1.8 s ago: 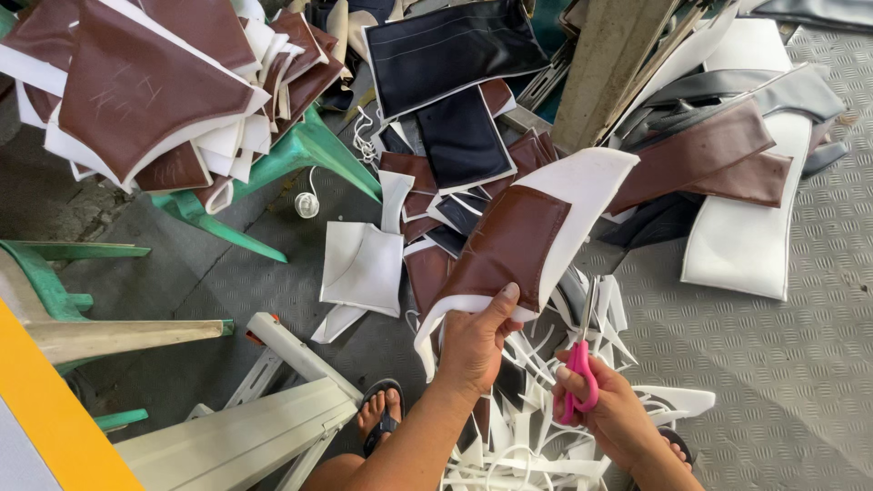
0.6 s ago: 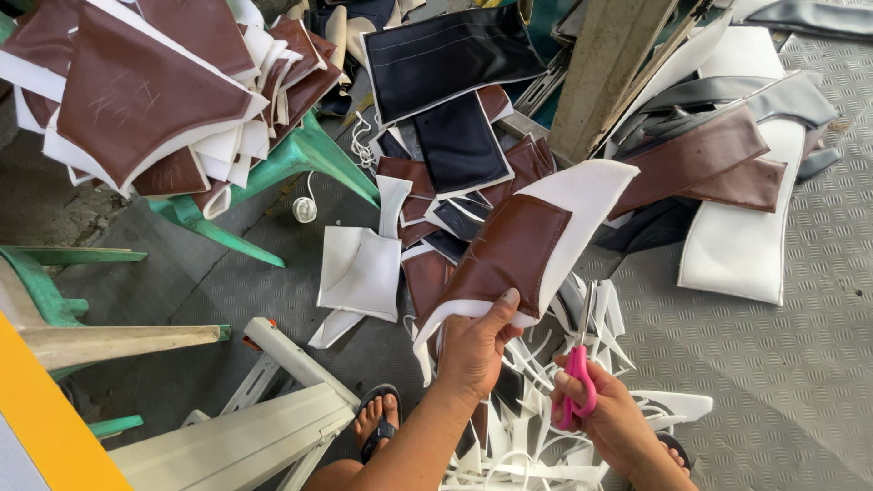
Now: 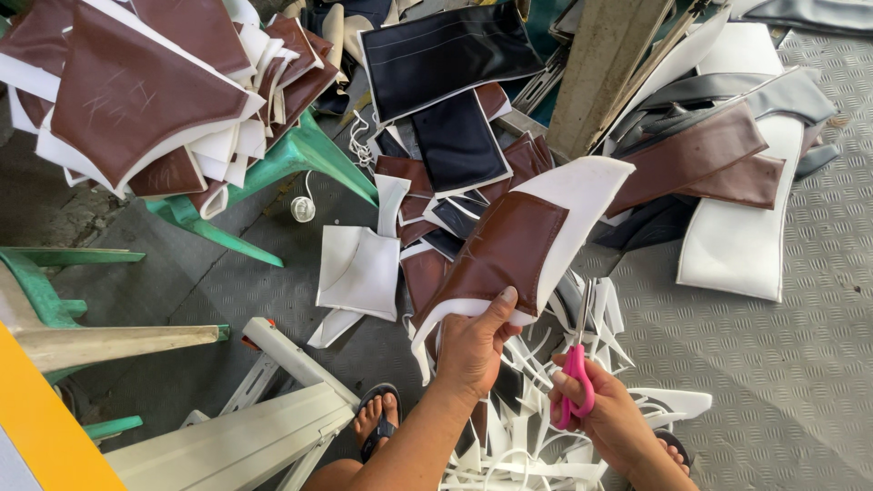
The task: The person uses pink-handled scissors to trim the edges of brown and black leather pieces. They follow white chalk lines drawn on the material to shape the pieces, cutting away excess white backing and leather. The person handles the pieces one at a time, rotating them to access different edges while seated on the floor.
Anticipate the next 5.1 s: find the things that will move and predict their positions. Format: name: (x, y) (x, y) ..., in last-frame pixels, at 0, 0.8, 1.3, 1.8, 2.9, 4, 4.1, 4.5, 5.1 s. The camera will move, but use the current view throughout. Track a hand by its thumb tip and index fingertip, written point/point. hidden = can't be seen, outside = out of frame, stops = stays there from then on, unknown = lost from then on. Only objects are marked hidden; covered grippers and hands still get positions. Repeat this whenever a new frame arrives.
brown leather piece with white foam backing: (513, 252) (503, 248) (508, 250) (508, 255) (549, 292) (530, 318) (517, 320) (531, 332) (528, 317)
pink-handled scissors: (576, 355) (572, 378) (542, 374) (543, 378) (571, 379) (597, 413) (608, 438) stops
left hand: (507, 295)/(505, 281) (496, 294)/(485, 274) (507, 294)/(491, 269) (512, 305)/(497, 281) (546, 351)/(550, 376) (500, 359)/(507, 325) (496, 365)/(502, 332) (501, 372)/(509, 336) (500, 379)/(506, 330)
right hand: (562, 373)/(552, 362) (550, 394)/(546, 360) (534, 414)/(514, 384) (527, 419)/(519, 388) (548, 396)/(539, 380) (586, 443)/(561, 416) (612, 486)/(575, 446) (594, 476)/(572, 441) (597, 473)/(570, 442)

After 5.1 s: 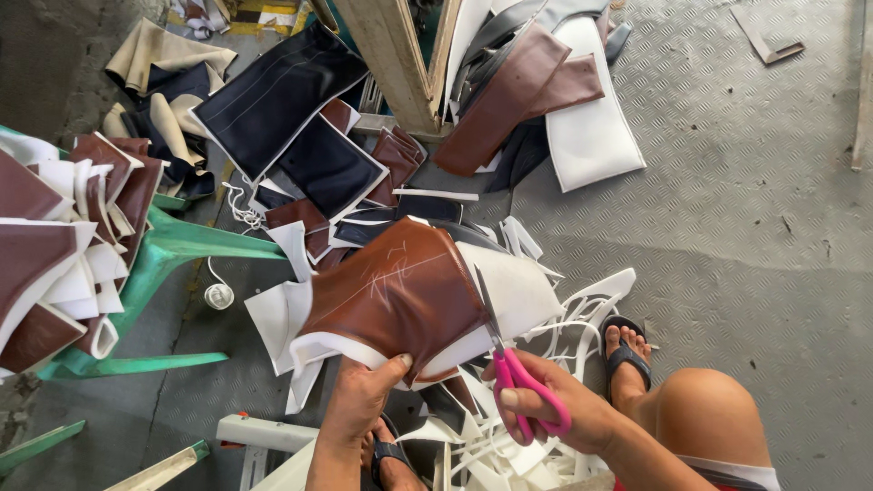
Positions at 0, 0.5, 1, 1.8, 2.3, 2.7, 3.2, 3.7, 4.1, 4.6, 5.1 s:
brown leather piece with white foam backing: (406, 293) (413, 298) (410, 295) (416, 300) (420, 302) (432, 333) (547, 374) (439, 324) (431, 415) (509, 357) (406, 383)
pink-handled scissors: (502, 353) (500, 352) (503, 345) (503, 326) (508, 317) (525, 342) (653, 458) (677, 471) (665, 442) (708, 424) (655, 486)
left hand: (404, 360)/(396, 314) (405, 356)/(403, 321) (409, 362)/(402, 323) (411, 366)/(400, 326) (412, 369)/(409, 334) (438, 418)/(430, 377) (432, 384)/(443, 341) (323, 374)/(308, 305) outside/(252, 403) (260, 476)/(346, 373) (219, 457)/(216, 374)
right hand: (503, 391)/(485, 379) (509, 389)/(484, 375) (498, 376)/(483, 368) (494, 355)/(480, 346) (495, 339)/(478, 331) (511, 386)/(496, 356) outside/(600, 485) outside/(642, 484) outside/(626, 445) (694, 480)/(662, 419) outside/(608, 485)

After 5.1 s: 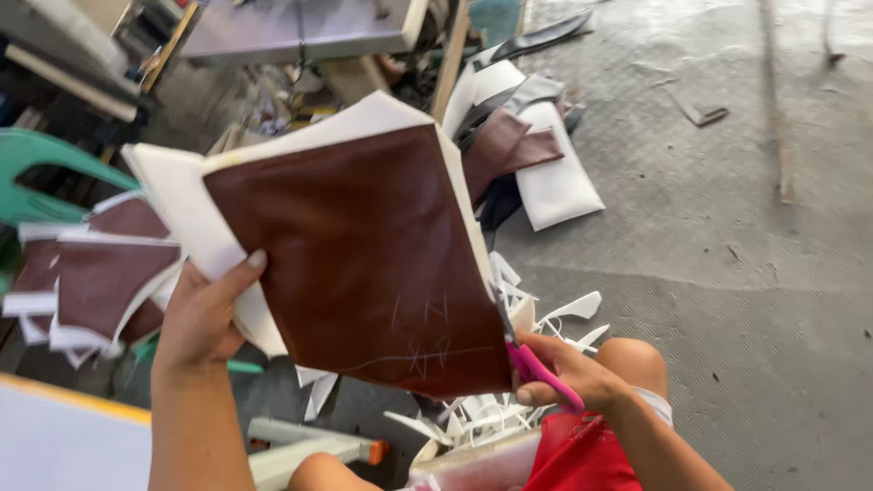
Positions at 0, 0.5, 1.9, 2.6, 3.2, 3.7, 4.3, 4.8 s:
brown leather piece with white foam backing: (348, 252) (341, 265) (344, 245) (324, 255) (314, 269) (327, 270) (335, 270) (340, 274)
pink-handled scissors: (517, 351) (514, 351) (511, 342) (500, 338) (487, 332) (484, 325) (479, 318) (480, 309)
left hand: (259, 259)/(262, 228) (254, 272)/(255, 248) (258, 246)/(271, 227) (233, 281)/(236, 251) (225, 291)/(231, 262) (234, 301)/(238, 271) (253, 303)/(250, 275) (253, 300)/(246, 268)
right hand: (521, 403)/(497, 364) (509, 399)/(488, 356) (510, 400)/(500, 357) (494, 391)/(471, 340) (471, 378)/(465, 342) (466, 373)/(453, 334) (467, 367)/(443, 322) (465, 357)/(445, 314)

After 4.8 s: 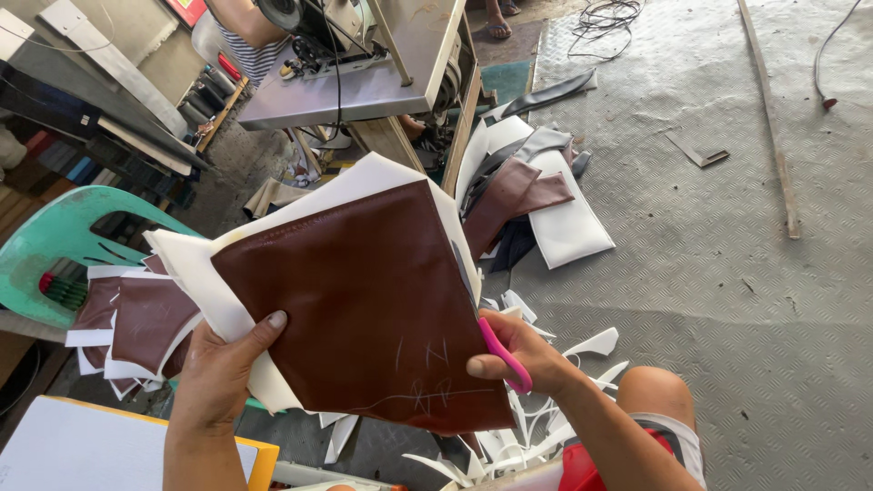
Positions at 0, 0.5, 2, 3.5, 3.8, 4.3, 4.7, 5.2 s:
brown leather piece with white foam backing: (355, 296) (356, 298) (369, 321) (344, 339) (357, 344) (366, 336) (367, 337) (373, 339)
pink-handled scissors: (483, 323) (482, 319) (478, 299) (520, 360) (532, 351) (529, 352) (529, 349) (520, 349)
left hand: (278, 319)/(272, 292) (279, 316)/(275, 292) (302, 333)/(305, 317) (303, 302)/(313, 288) (319, 295)/(330, 287) (329, 294)/(337, 292) (329, 294)/(337, 293) (340, 297)/(349, 291)
right hand: (469, 367)/(451, 331) (470, 360)/(452, 332) (456, 336)/(445, 304) (528, 402)/(502, 376) (553, 400)/(526, 369) (539, 410)/(527, 371) (531, 400)/(531, 374) (524, 402)/(523, 372)

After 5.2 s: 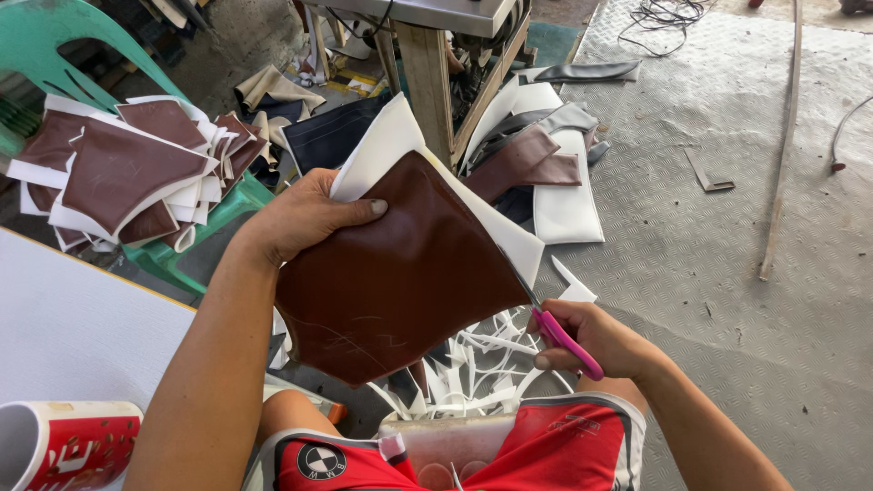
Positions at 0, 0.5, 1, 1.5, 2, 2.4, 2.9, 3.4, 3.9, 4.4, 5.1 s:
brown leather piece with white foam backing: (402, 262) (406, 272) (417, 286) (426, 295) (441, 297) (446, 285) (447, 279) (466, 243) (456, 263) (355, 204) (349, 184)
pink-handled scissors: (540, 314) (532, 312) (527, 308) (522, 301) (528, 295) (526, 289) (525, 278) (505, 272) (542, 333) (532, 357) (519, 369)
left hand: (382, 208)/(389, 206) (402, 224)/(409, 218) (416, 245)/(425, 238) (426, 261)/(435, 253) (445, 234)/(451, 230) (450, 228)/(450, 228) (460, 237)/(461, 235) (422, 293)/(455, 313) (400, 263)/(405, 241) (340, 248)/(331, 204) (325, 229)/(321, 181)
right hand: (534, 365)/(532, 337) (526, 361)/(523, 330) (522, 358)/(517, 324) (514, 354)/(508, 321) (517, 349)/(501, 308) (510, 336)/(507, 304) (511, 324)/(511, 294) (484, 312)/(493, 297) (532, 383)/(518, 357) (535, 390)/(516, 387) (538, 415)/(494, 396)

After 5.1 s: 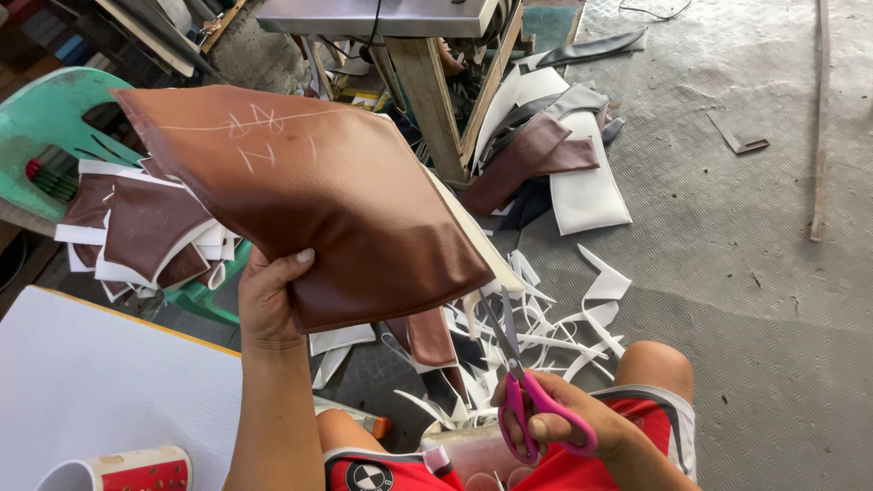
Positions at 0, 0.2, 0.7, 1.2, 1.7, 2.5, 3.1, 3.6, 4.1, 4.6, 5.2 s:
brown leather piece with white foam backing: (327, 211) (323, 214) (304, 216) (317, 226) (315, 211) (388, 238) (368, 237) (353, 222) (287, 219) (338, 219) (332, 235)
pink-handled scissors: (518, 378) (519, 370) (506, 374) (503, 352) (508, 350) (525, 354) (515, 352) (513, 345) (505, 361) (501, 339) (507, 346)
left hand: (308, 259)/(299, 212) (303, 261)/(294, 212) (294, 268)/(283, 220) (300, 281)/(292, 231) (307, 288)/(301, 241) (309, 257)/(310, 221) (286, 256)/(289, 222) (270, 256)/(269, 216) (259, 283)/(255, 235) (279, 249)/(272, 211) (297, 278)/(297, 237)
right hand: (539, 425)/(498, 406) (536, 419)/(498, 399) (521, 406)/(495, 403) (514, 395)/(489, 382) (520, 386)/(493, 380) (533, 408)/(502, 377) (501, 403)/(499, 380) (503, 397)/(498, 372) (523, 404)/(495, 393) (493, 386)/(484, 363) (516, 394)/(487, 374)

